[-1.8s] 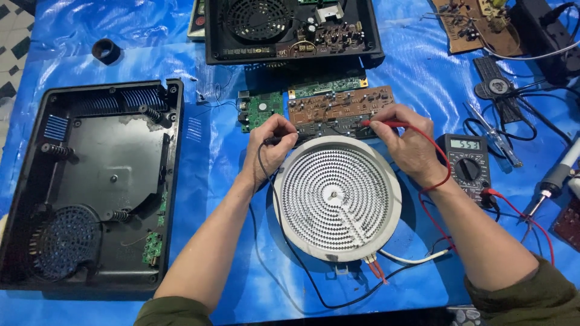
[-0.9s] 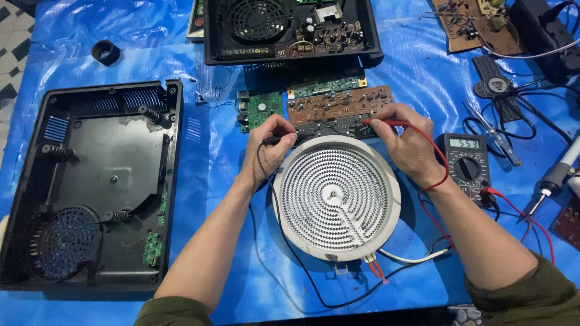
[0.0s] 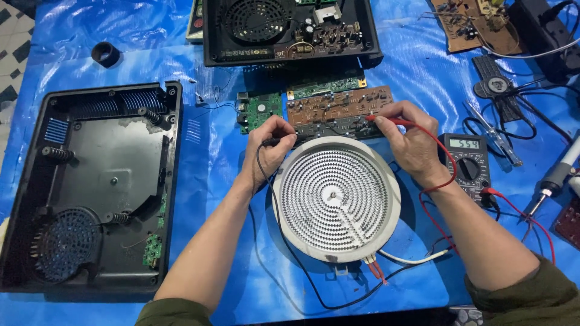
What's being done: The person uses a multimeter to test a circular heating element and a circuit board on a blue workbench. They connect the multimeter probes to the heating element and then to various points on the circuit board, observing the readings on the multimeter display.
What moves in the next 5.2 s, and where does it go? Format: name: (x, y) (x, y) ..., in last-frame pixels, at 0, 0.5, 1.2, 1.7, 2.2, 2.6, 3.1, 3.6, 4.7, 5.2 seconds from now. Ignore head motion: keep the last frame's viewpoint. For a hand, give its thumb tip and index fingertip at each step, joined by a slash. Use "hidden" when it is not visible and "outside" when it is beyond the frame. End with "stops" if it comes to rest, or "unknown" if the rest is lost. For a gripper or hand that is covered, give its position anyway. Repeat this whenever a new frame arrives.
right hand: (378, 115)/(379, 115) (371, 120)/(373, 117) (371, 119)/(374, 117) (371, 120)/(374, 118) (369, 121)/(372, 119) (363, 124)/(367, 126) (372, 119)/(374, 117) stops

